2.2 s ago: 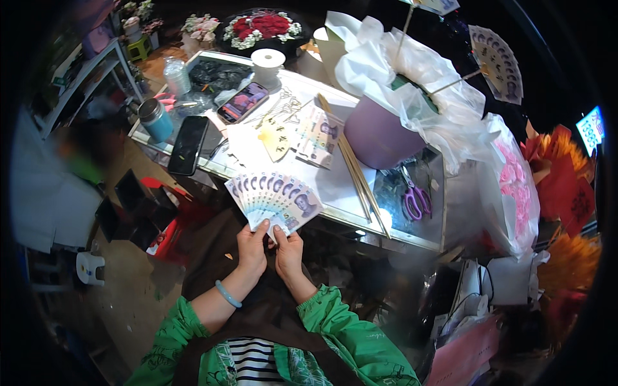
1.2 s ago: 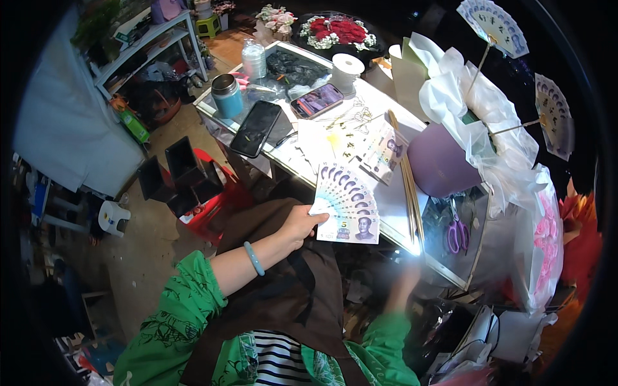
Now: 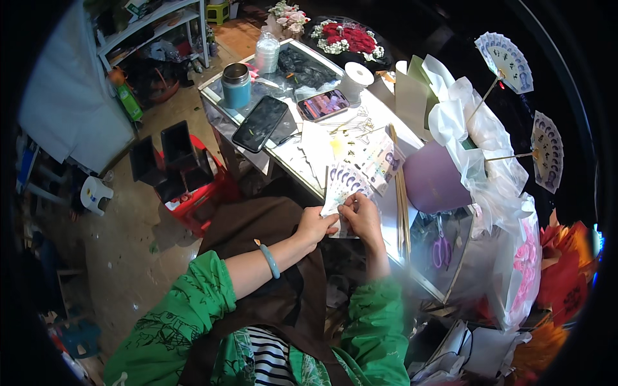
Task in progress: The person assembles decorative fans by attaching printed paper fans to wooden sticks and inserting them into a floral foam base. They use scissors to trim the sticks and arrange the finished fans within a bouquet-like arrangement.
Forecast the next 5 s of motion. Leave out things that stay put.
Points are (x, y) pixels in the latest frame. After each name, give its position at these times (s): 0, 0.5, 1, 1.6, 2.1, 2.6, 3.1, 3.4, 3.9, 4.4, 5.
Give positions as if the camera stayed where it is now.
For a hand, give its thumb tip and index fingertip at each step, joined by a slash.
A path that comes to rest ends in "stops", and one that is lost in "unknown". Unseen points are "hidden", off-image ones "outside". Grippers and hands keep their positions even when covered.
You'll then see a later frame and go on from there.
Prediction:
fan of purple banknotes: (346, 196) (346, 197) (343, 197) (335, 198) (335, 198) (334, 199) (334, 191) (337, 193) (337, 194) (342, 202) (332, 204)
left hand: (338, 214)/(340, 212) (338, 215)/(340, 213) (329, 210)/(331, 208) (321, 211)/(323, 208) (322, 210)/(322, 205) (322, 211)/(323, 206) (319, 214)/(322, 205) (319, 215)/(323, 209) (320, 215)/(321, 214) (306, 209)/(317, 210) (320, 219)/(320, 213)
right hand: (341, 207)/(347, 207) (349, 219)/(352, 208) (352, 242)/(353, 231) (388, 258)/(385, 260) (386, 267)/(383, 268) (363, 278)/(366, 276) (320, 207)/(324, 200) (314, 201)/(323, 198) (316, 216)/(315, 208) (310, 212)/(313, 211) (335, 227)/(337, 220)

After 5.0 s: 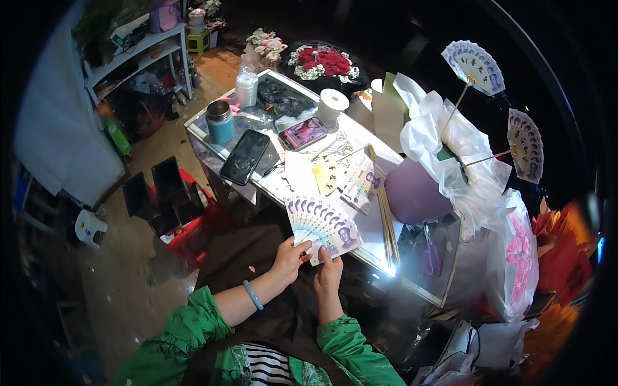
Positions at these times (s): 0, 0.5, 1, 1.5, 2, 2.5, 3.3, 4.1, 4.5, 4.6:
fan of purple banknotes: (320, 227) (320, 232) (318, 230) (336, 226) (333, 226) (335, 226) (331, 230) (325, 220) (318, 219) (316, 218)
left hand: (309, 242)/(309, 237) (314, 247)/(315, 242) (315, 248)/(316, 241) (332, 245)/(334, 240) (324, 249)/(326, 243) (337, 258)/(342, 249) (341, 267)/(345, 262) (339, 267)/(331, 247) (321, 254)/(331, 257) (316, 248)/(327, 248)
right hand: (325, 248)/(326, 241) (326, 250)/(328, 242) (332, 250)/(334, 245) (335, 249)/(337, 237) (331, 251)/(331, 239) (345, 260)/(346, 246) (348, 271)/(348, 257) (348, 257)/(352, 244) (325, 260)/(326, 252) (323, 261)/(323, 252)

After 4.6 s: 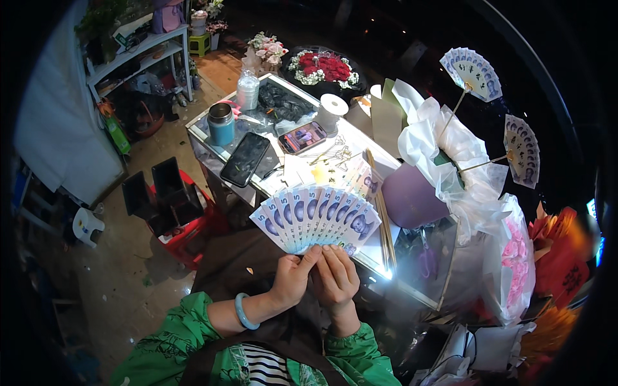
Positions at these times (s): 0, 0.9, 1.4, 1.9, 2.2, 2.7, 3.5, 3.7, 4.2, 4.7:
fan of purple banknotes: (315, 220) (324, 225) (325, 225) (340, 240) (337, 237) (346, 250) (353, 264) (357, 271) (353, 272) (302, 236)
left hand: (315, 249)/(325, 249) (321, 253)/(327, 245) (321, 253)/(328, 247) (329, 262)/(336, 258) (328, 261)/(334, 258) (332, 270)/(339, 267) (336, 281)/(339, 280) (335, 286)/(339, 285) (330, 287)/(336, 281) (292, 251)/(296, 238)
right hand: (321, 262)/(321, 253) (382, 250)/(383, 250) (363, 261)/(370, 256) (392, 253)/(390, 244) (381, 259)/(381, 260) (374, 252)/(381, 250) (371, 255)/(379, 230) (367, 256)/(369, 233) (376, 245)/(372, 242) (536, 195)/(539, 194)

